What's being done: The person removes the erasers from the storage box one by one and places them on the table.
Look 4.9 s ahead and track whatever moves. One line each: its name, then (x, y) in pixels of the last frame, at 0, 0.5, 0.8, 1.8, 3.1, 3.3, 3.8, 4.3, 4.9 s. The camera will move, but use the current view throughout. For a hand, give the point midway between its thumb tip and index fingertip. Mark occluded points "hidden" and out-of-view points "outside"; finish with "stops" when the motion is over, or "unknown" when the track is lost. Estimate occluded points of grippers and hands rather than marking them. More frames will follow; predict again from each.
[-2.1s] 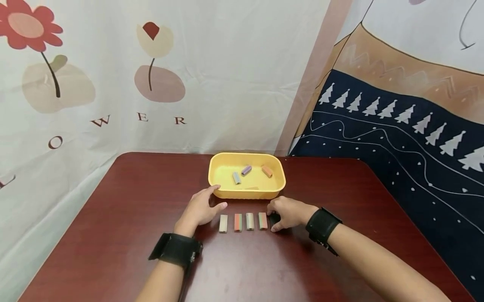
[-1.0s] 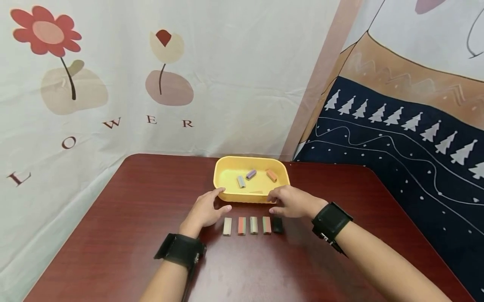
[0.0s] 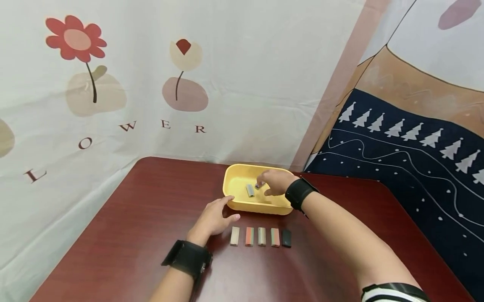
grey-blue eraser: (250, 190) (250, 190) (250, 191) (248, 191) (271, 198) (283, 206) (298, 231) (298, 237) (298, 237)
right hand: (263, 192) (254, 191) (254, 194) (253, 195) (274, 203) (285, 212) (299, 238) (300, 244) (300, 244)

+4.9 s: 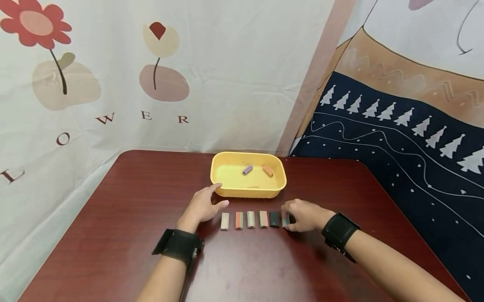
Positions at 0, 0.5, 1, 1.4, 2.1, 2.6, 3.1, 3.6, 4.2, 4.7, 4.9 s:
right hand: (287, 226) (286, 225) (286, 211) (283, 192) (268, 174) (255, 170) (242, 173) (245, 178) (247, 174) (246, 171) (247, 169)

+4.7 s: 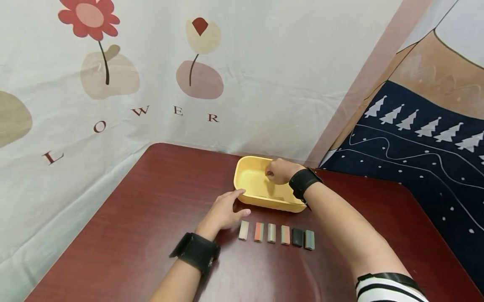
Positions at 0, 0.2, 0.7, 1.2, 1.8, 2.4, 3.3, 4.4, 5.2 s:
purple and green eraser: (269, 174) (272, 173) (291, 184) (311, 206) (325, 237) (325, 243) stops
right hand: (272, 178) (274, 177) (289, 190) (308, 214) (321, 245) (323, 253) (323, 246) (291, 185) (294, 189)

